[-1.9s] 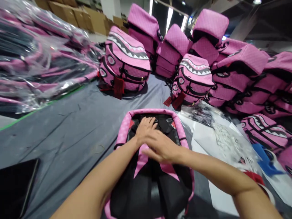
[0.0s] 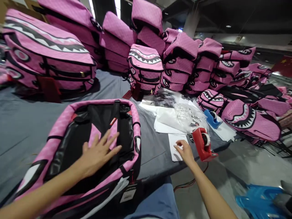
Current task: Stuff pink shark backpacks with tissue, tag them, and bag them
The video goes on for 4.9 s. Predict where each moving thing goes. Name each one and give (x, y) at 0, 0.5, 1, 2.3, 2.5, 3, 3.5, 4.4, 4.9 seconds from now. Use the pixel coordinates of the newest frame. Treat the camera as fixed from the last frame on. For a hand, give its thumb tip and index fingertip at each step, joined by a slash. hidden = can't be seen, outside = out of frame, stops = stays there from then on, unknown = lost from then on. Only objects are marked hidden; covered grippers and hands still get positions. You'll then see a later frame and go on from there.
pink and black shark backpack: (91, 149) (87, 153) stops
white tissue sheet: (177, 147) (178, 148) (180, 148) (146, 208) (145, 198) (126, 209) (124, 214) (129, 215) (134, 200)
red hang tag with barcode label: (128, 193) (128, 193) hidden (123, 187) (104, 205) (113, 203) (121, 202) outside outside
left hand: (106, 155)/(117, 148) (123, 154)/(130, 151) (172, 161)/(176, 151) (128, 176)/(130, 182) (118, 188)/(120, 198) (133, 198)/(136, 184) (108, 196)/(112, 187) (102, 194)/(111, 185) (105, 194)/(113, 184)
right hand: (173, 147)/(175, 148) (178, 146)/(178, 149) (181, 140)/(181, 145) (155, 191)/(156, 190) (150, 176)/(154, 177) (110, 186)/(123, 180) (115, 183)/(125, 178) (108, 198)/(104, 188) (117, 187)/(106, 185)

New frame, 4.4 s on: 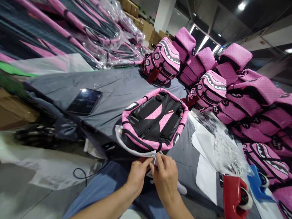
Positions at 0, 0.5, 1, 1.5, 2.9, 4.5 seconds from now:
white tissue sheet: (180, 188) (180, 182) (180, 182) (177, 180) (160, 167) hidden
red hang tag with barcode label: (150, 173) (152, 175) (152, 175) (150, 181) (155, 180) hidden
right hand: (154, 162)/(155, 153) (158, 160)/(155, 153) (160, 162)/(160, 153) (161, 154)/(157, 158) (162, 153)/(160, 160) (225, 199)/(222, 212)

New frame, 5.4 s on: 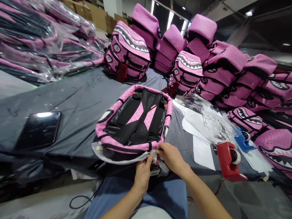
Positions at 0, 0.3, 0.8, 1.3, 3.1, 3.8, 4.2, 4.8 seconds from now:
pink and black shark backpack: (137, 122) (137, 122) (137, 122) (137, 122) (147, 140) (145, 129) stops
white tissue sheet: (162, 165) (160, 164) (160, 167) (165, 171) hidden hidden hidden hidden
clear plastic bag: hidden hidden hidden hidden (202, 101) (189, 103) (187, 105) (189, 103)
left hand: (153, 153)/(154, 152) (153, 153)/(152, 152) (153, 151)/(149, 149) (146, 170)/(145, 163) (161, 176)/(161, 169) (157, 131)/(162, 118) (158, 130)/(162, 117) (158, 128)/(160, 118)
right hand: (158, 151)/(158, 153) (156, 151)/(156, 153) (156, 149)/(159, 160) (152, 152)/(155, 156) (164, 175)/(165, 180) (183, 107)/(183, 108) (186, 106)/(186, 107) (174, 99)/(174, 101)

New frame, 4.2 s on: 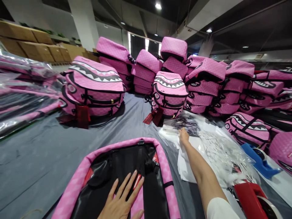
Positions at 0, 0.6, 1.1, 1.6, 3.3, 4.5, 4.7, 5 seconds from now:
clear plastic bag: (179, 130) (180, 143) outside outside (140, 117) hidden hidden hidden
right hand: (178, 131)/(179, 131) (158, 142)/(158, 142) outside (114, 217)/outside (167, 123)/(164, 124) unknown

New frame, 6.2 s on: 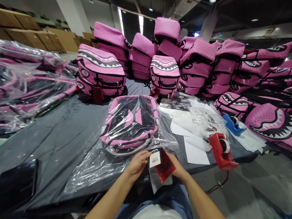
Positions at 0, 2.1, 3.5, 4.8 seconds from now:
clear plastic bag: (128, 139) (134, 133) (133, 148) (128, 147)
left hand: (153, 153)/(150, 157) (169, 117)/(167, 113) unknown
right hand: (158, 162)/(163, 161) (171, 144)/(168, 138) (183, 157)/(186, 162) (184, 156)/(184, 159)

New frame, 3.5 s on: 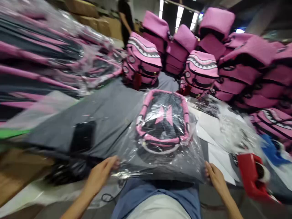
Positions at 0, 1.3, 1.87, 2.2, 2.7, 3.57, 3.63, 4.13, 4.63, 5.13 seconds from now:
clear plastic bag: (161, 139) (159, 137) (161, 132) (161, 130) (162, 130) (162, 128) (162, 129) (164, 129) (164, 129) (163, 127)
strip of clear tape: hidden hidden hidden hidden hidden (265, 187) (265, 189) (261, 186) (241, 192) (165, 141)
right hand: (206, 164)/(206, 171) (209, 164)/(206, 167) (208, 153)/(204, 154) (210, 153)/(206, 154) (211, 154)/(206, 154) (269, 182)/(271, 191) (270, 188)/(271, 195) (266, 184)/(269, 192) (243, 185)/(247, 199) (172, 145)/(176, 145)

